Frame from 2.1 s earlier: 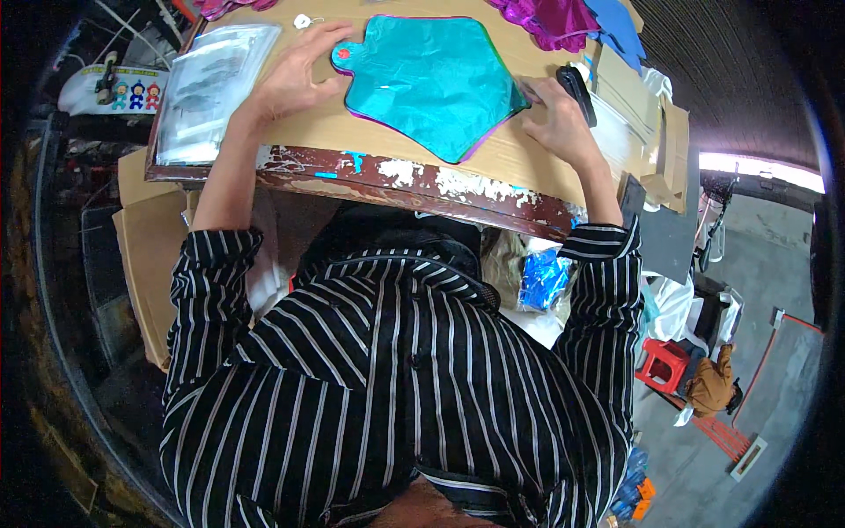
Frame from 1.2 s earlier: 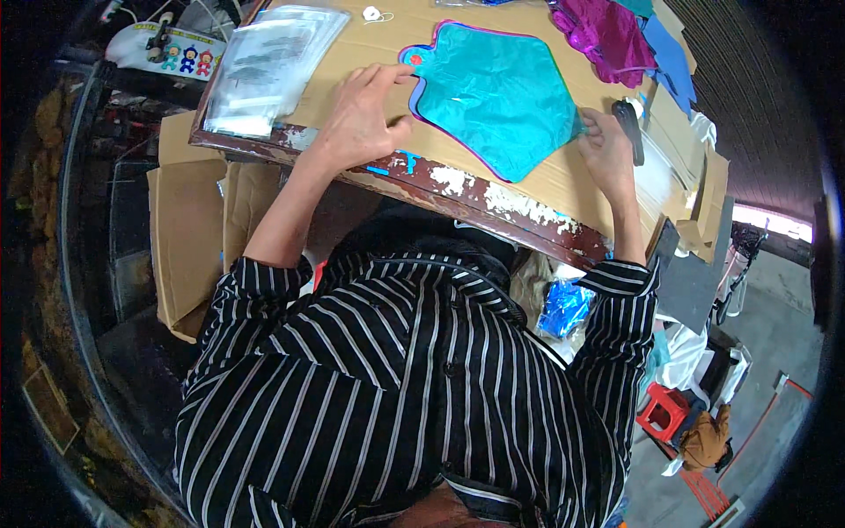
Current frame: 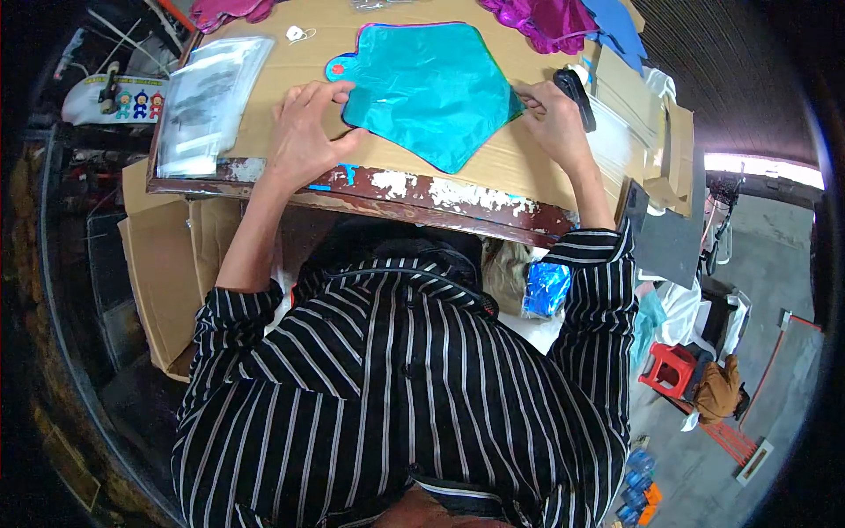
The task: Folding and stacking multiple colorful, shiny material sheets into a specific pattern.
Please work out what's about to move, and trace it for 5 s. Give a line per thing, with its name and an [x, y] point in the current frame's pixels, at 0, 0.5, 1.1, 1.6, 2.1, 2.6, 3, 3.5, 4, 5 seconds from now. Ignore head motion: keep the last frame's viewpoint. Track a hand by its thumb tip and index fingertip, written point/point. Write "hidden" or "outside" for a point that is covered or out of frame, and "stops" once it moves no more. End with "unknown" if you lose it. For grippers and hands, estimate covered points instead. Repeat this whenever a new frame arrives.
left hand: [355, 131]/[349, 87] [361, 130]/[356, 92] [355, 64]/[355, 41] [348, 61]/[353, 41] [336, 55]/[356, 43] [322, 57]/[338, 44] [326, 98]/[336, 91] [326, 102]/[330, 89] [399, 148]/[404, 135] [392, 145]/[385, 139]
right hand: [526, 112]/[520, 86] [524, 105]/[523, 88] [528, 121]/[527, 97] [519, 120]/[508, 83] [498, 132]/[476, 105] [506, 136]/[492, 110] [493, 138]/[477, 112] [520, 122]/[508, 98] [527, 87]/[514, 75] [503, 96]/[514, 83]

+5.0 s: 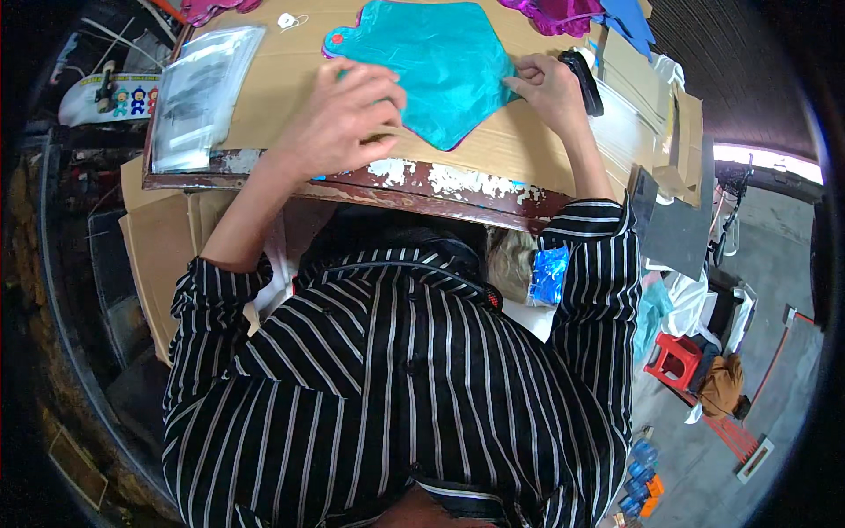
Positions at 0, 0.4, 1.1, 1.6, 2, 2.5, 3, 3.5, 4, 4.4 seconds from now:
left hand: [389, 131]/[381, 126] [316, 58]/[319, 49] [333, 66]/[356, 19] [335, 59]/[357, 20] [334, 62]/[355, 24] [321, 86]/[329, 71] [326, 91]/[333, 76] [363, 107]/[376, 91] [362, 86]/[376, 68] [355, 97]/[357, 60]
right hand: [505, 79]/[517, 66] [512, 86]/[519, 67] [508, 85]/[512, 62] [512, 99]/[508, 55] [513, 103]/[502, 62] [504, 126]/[487, 105] [502, 122]/[483, 103] [500, 109]/[477, 93] [479, 106]/[476, 91] [498, 106]/[496, 99]

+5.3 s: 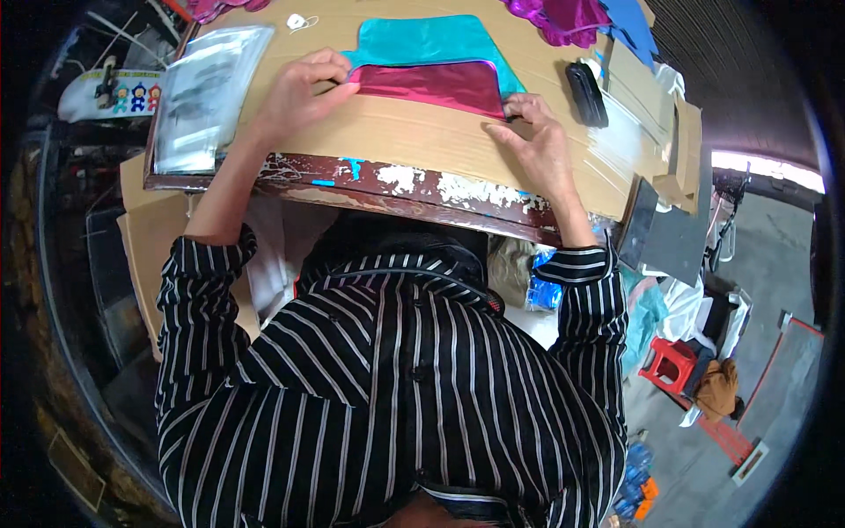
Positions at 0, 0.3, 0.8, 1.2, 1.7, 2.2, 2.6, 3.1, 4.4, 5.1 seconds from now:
stack of teal and pink foil balloons: [428, 69] [426, 70] [430, 68] [435, 70] [425, 83] [434, 93] [434, 92] [429, 92] [434, 97] [429, 100]
left hand: [353, 90]/[344, 85] [350, 91]/[343, 86] [364, 80]/[349, 87] [381, 58]/[384, 37] [441, 109]/[473, 87] [433, 122]/[471, 103] [388, 99]/[415, 72] [425, 128]/[453, 111] [425, 126]/[441, 115] [390, 93]/[390, 70]
right hand: [496, 119]/[505, 115] [492, 118]/[500, 116] [498, 116]/[504, 118] [494, 113]/[503, 115] [495, 128]/[505, 132] [424, 194]/[450, 129] [451, 201]/[471, 135] [473, 155]/[482, 110] [473, 117]/[468, 111] [478, 143]/[462, 129]

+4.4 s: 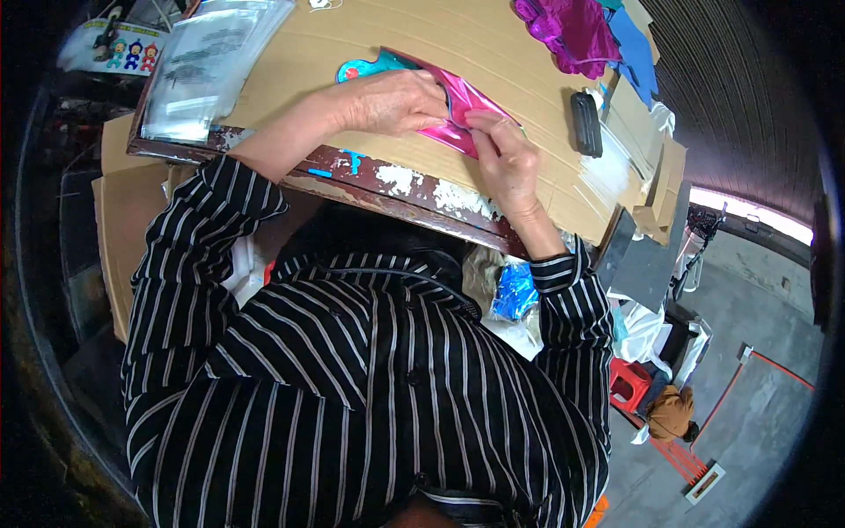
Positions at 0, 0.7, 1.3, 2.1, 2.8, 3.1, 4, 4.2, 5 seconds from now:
stack of teal and pink foil balloons: [442, 102] [436, 104] [441, 107] [463, 94] [471, 107] [470, 104] [472, 116] [472, 113] [477, 111]
left hand: [428, 129]/[444, 121] [399, 91]/[404, 68] [432, 115]/[470, 105] [436, 78]/[439, 54] [468, 101]/[483, 84] [462, 115]/[469, 104] [474, 167]/[491, 139] [476, 165]/[493, 137] [477, 160]/[490, 133]
right hand: [476, 128]/[474, 121] [477, 153]/[464, 138] [473, 156]/[460, 139] [460, 156]/[451, 129] [456, 164]/[450, 132] [458, 163]/[452, 130] [500, 64]/[538, 68] [504, 47]/[534, 55] [512, 30]/[535, 9]

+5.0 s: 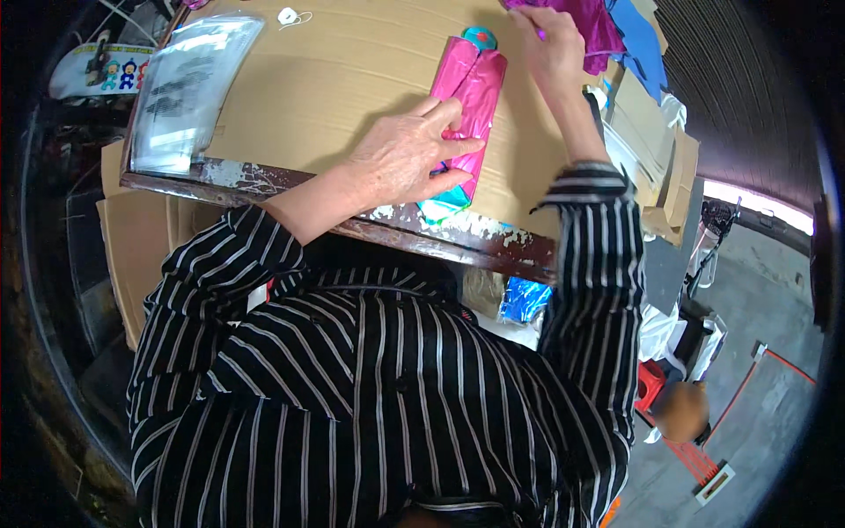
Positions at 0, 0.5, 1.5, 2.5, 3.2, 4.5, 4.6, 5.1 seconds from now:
stack of teal and pink foil balloons: [463, 119] [454, 125] [449, 125] [453, 118] [447, 135] [453, 97] stops
left hand: [465, 173]/[480, 141] [453, 152]/[476, 128] [400, 130]/[424, 125] [403, 128]/[432, 117] [399, 144]/[412, 140] [424, 125]/[403, 123] [422, 124]/[397, 124] [441, 85]/[417, 78]
right hand: [500, 24]/outside [486, 132]/[473, 116] [486, 136]/[468, 121] [482, 144]/[470, 126] [474, 159]/[467, 145] [474, 134]/[482, 146] [473, 134]/[481, 147] [472, 125]/[482, 144]

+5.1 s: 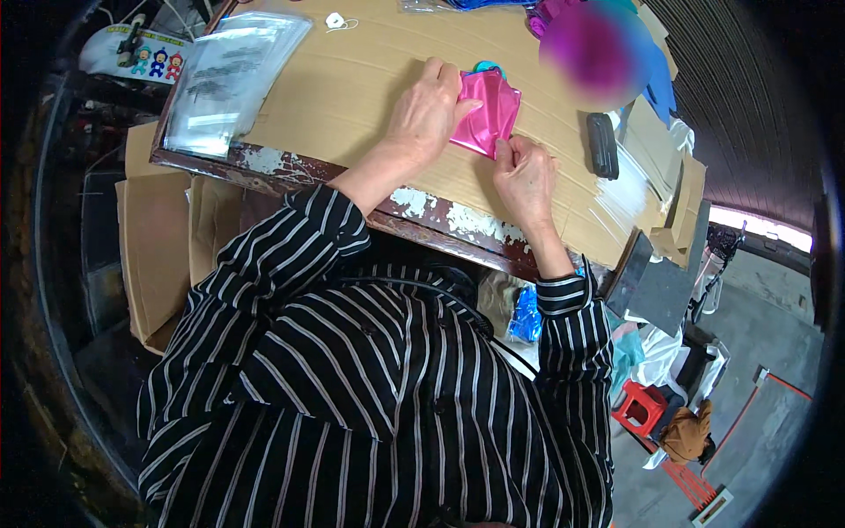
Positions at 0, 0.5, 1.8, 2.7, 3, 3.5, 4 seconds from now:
left hand: [474, 100]/[453, 92] [476, 91]/[451, 74] unknown
right hand: [500, 140]/[508, 159] [495, 142]/[501, 155] [518, 98]/[513, 96] [506, 102]/[510, 106] [505, 101]/[508, 102] [509, 100]/[509, 99] [502, 102]/[511, 112]

